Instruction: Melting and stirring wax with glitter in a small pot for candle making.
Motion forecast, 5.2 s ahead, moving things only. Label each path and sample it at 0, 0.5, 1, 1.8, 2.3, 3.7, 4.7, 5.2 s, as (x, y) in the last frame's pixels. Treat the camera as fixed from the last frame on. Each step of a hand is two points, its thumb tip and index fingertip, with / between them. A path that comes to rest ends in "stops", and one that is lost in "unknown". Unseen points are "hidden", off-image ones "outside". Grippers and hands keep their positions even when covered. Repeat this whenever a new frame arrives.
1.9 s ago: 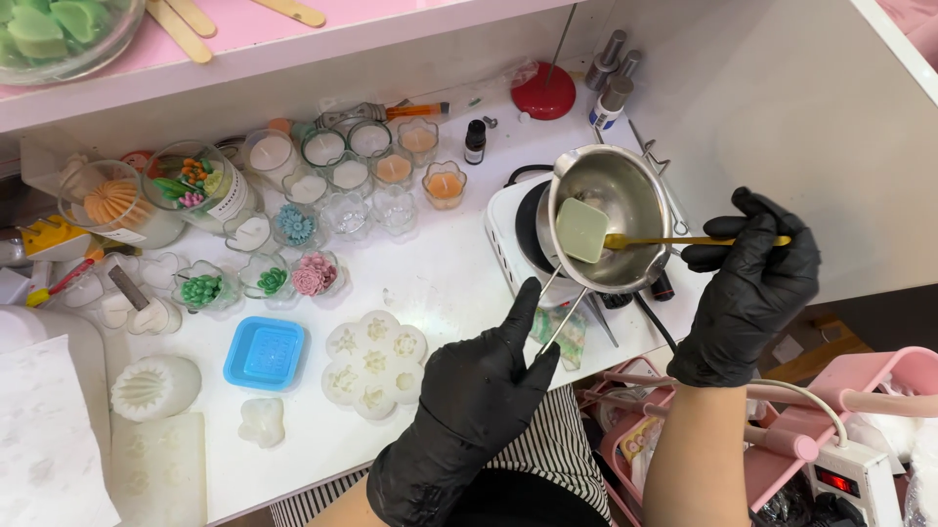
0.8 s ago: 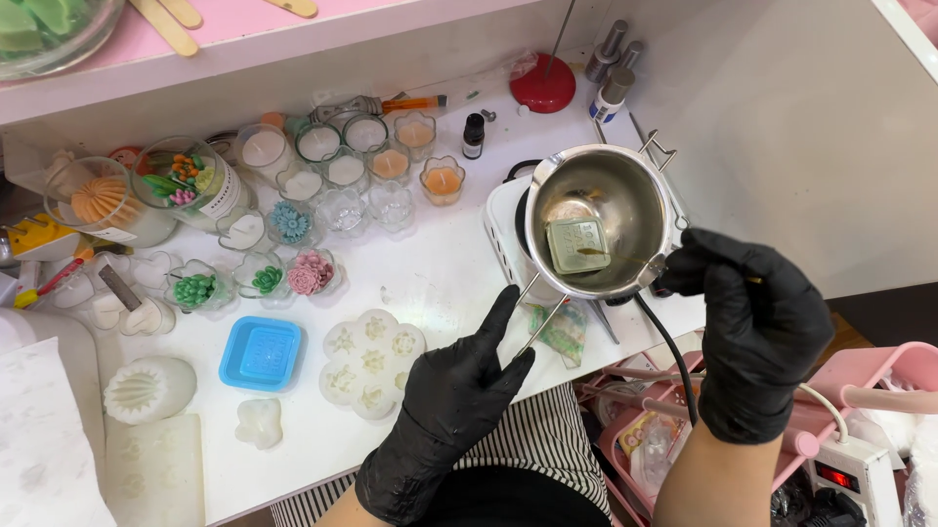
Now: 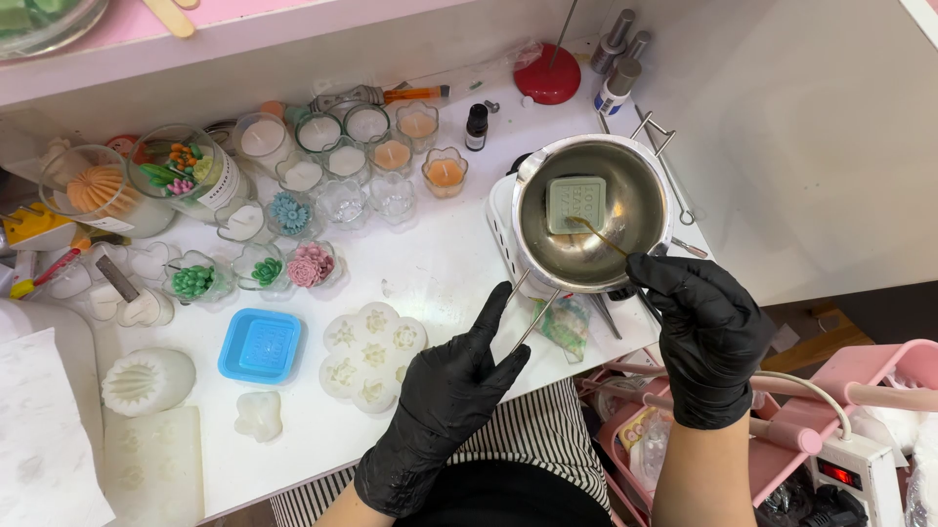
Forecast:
small steel melting pot: (591, 214) (588, 209) (597, 204) (594, 199) (593, 199) (595, 199) (597, 187) (605, 197)
long gold stirring spoon: (623, 252) (628, 243) (639, 248) (634, 242) (636, 239) (634, 245) (645, 203) (652, 200)
left hand: (519, 358)/(499, 283) (524, 361)/(501, 281) (544, 353)/(517, 269) (543, 354)/(518, 269) (544, 353)/(519, 267) (543, 354)/(521, 263) (527, 286)/(510, 220) (527, 290)/(519, 224)
right hand: (648, 284)/(652, 260) (665, 267)/(666, 248) (671, 251)/(666, 236) (678, 242)/(664, 233) (685, 237)/(665, 221) (671, 247)/(662, 228) (680, 185)/(668, 186) (690, 183)/(677, 183)

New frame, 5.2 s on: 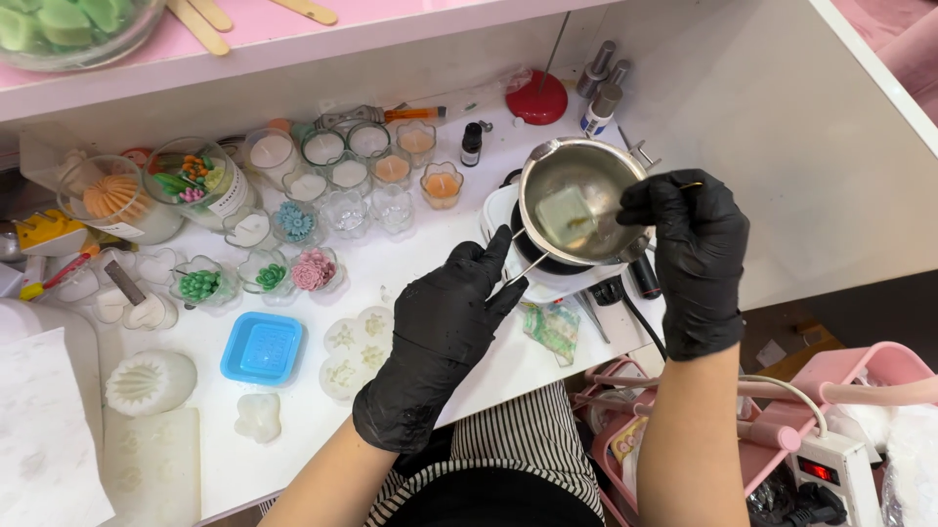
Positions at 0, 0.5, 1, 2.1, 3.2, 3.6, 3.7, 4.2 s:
small steel melting pot: (583, 201) (591, 230) stops
long gold stirring spoon: (627, 206) (674, 209) (667, 207) (658, 207) hidden hidden hidden hidden
pale green wax block: (566, 215) (566, 218) hidden hidden (610, 157) (601, 153) (600, 152) (626, 156)
left hand: (516, 289)/(508, 229) (547, 239)/(539, 205) (575, 221)/(581, 203) (577, 218)/(590, 201) (595, 174)/(586, 155) (586, 168)/(574, 148) (583, 167)/(572, 147) (588, 175)/(568, 156)
right hand: (659, 190)/(649, 191) (713, 188)/(700, 188) (706, 181)/(687, 184) (688, 186)/(676, 182) (612, 177)/(627, 152) (602, 168)/(624, 143) (601, 168)/(623, 144) (622, 169)/(637, 142)

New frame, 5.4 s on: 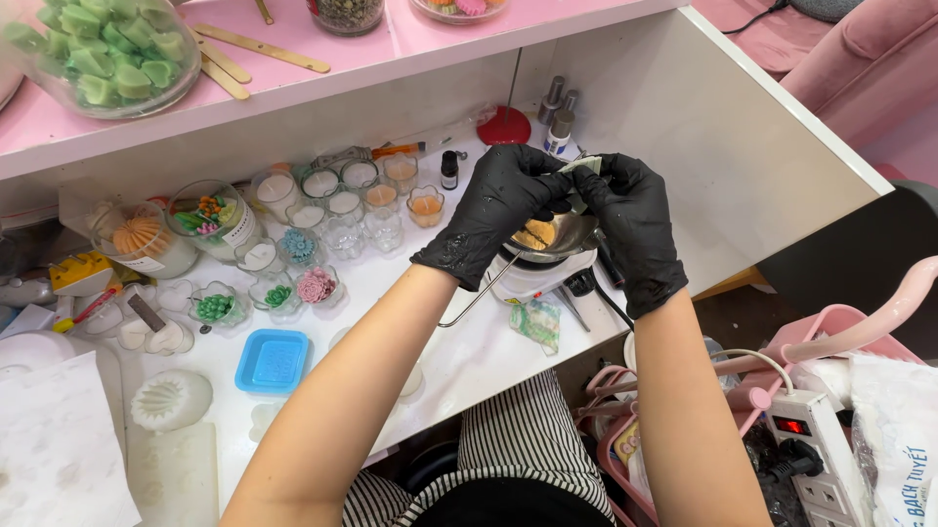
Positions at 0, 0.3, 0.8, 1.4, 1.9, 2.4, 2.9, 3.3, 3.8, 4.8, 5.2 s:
small steel melting pot: (551, 230) (551, 230) (551, 230) (551, 230) (551, 230) (551, 230) (551, 230) (551, 230) (551, 209) stops
long gold stirring spoon: hidden hidden hidden hidden hidden hidden hidden (593, 209) (576, 196) (588, 219) (587, 212)
pale green wax block: (580, 167) (572, 171) (570, 174) (577, 175) (574, 177) (573, 178) (538, 226) (538, 226) (539, 220) stops
left hand: (563, 182)/(563, 178) (557, 186)/(559, 181) (548, 195)/(546, 182) (573, 202)/(566, 189) (572, 190)/(557, 180) (557, 201)/(549, 182) (550, 169)/(554, 181) (532, 267)/(505, 212) (512, 291)/(494, 242) stops
right hand: (582, 175)/(578, 169) (568, 176)/(568, 170) (562, 178)/(585, 166) (586, 191)/(585, 136) (569, 184)/(572, 168) (571, 182)/(581, 163) (606, 179)/(591, 165) (630, 185)/(639, 176) (590, 195)/(584, 192) (592, 219)/(590, 214) (601, 207)/(598, 201)

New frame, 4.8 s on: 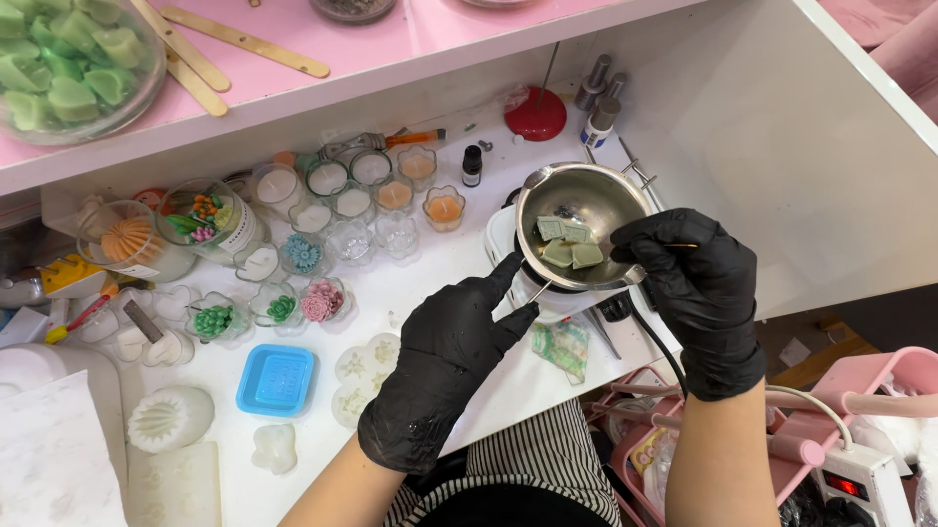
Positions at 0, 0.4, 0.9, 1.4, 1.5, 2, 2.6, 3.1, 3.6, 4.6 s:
long gold stirring spoon: (624, 244) (624, 234) (617, 231) (627, 244) (610, 234) (645, 218) (622, 232) (622, 210) (624, 223) (650, 221)
right hand: (630, 246)/(629, 241) (642, 232)/(639, 224) (639, 235)/(633, 230) (638, 231)/(634, 224) (616, 231)/(610, 222) (661, 209)/(656, 206) (619, 221)/(614, 220) (620, 212)/(617, 205) (631, 215)/(628, 207) (670, 211)/(664, 210)

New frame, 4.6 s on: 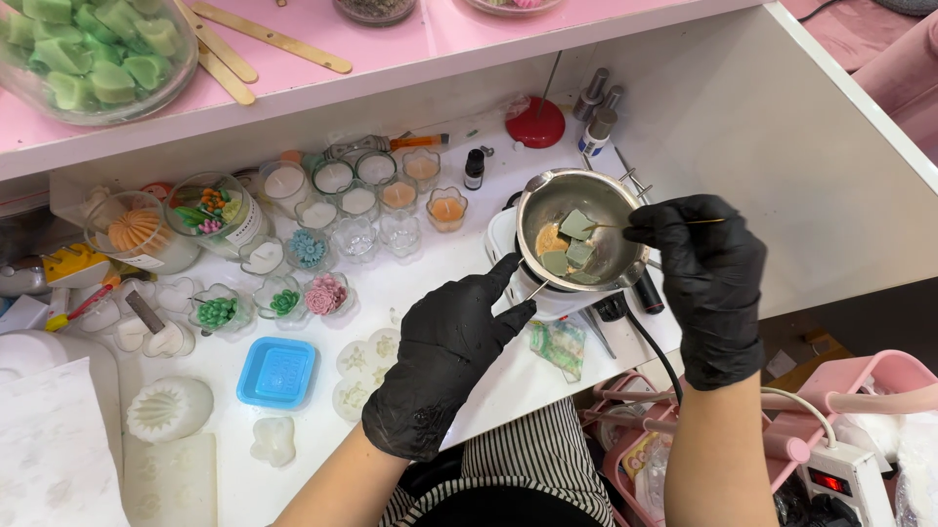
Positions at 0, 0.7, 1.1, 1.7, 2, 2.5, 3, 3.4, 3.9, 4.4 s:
small steel melting pot: (580, 230) (578, 229) (585, 229) (593, 234) (597, 237) (595, 235) (597, 235) (601, 237) (592, 230) (600, 233)
long gold stirring spoon: (645, 224) (628, 238) (663, 242) (672, 231) (655, 248) (682, 245) (665, 239) (656, 256) (695, 249) (655, 259)
pale green wax block: (573, 243) (570, 264) (569, 248) (568, 244) (564, 251) (575, 251) (575, 251) (581, 248) (577, 253) (574, 242)
left hand: (529, 312)/(515, 257) (529, 312)/(516, 256) (534, 314)/(521, 253) (544, 322)/(530, 255) (547, 330)/(535, 262) (546, 329)/(533, 258) (546, 328)/(535, 260) (552, 329)/(542, 263) (541, 320)/(529, 252) (551, 329)/(540, 261)
right hand: (664, 214)/(658, 213) (633, 230)/(630, 227) (691, 216)/(687, 213) (700, 210)/(713, 204) (692, 222)/(685, 212) (710, 220)/(713, 210) (712, 218)/(703, 207) (693, 232)/(682, 222) (720, 225)/(718, 211) (701, 234)/(688, 225)

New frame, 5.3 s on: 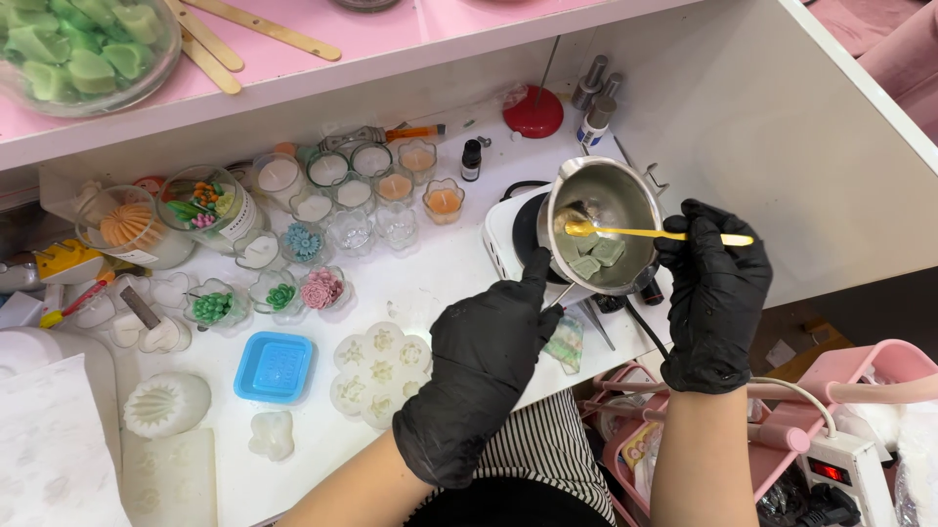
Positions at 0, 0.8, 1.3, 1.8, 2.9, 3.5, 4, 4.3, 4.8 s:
small steel melting pot: (602, 227) (588, 219) (585, 219) (584, 217) (580, 231) (580, 231) hidden hidden hidden
long gold stirring spoon: (657, 234) (626, 249) (624, 232) (638, 218) (605, 239) (605, 239) hidden hidden hidden
pale green wax block: (592, 252) (575, 237) (577, 238) (582, 233) (558, 235) hidden hidden hidden hidden
left hand: (550, 320)/(540, 251) (541, 307)/(525, 242) (539, 305)/(524, 240) (538, 304)/(523, 241) (385, 317)/(377, 272) outside outside outside outside
right hand: (702, 222)/(696, 209) (623, 246)/(619, 230) (632, 233)/(618, 217) (649, 221)/(646, 206) (687, 237)/(708, 211) (366, 425)/(359, 391) outside outside outside

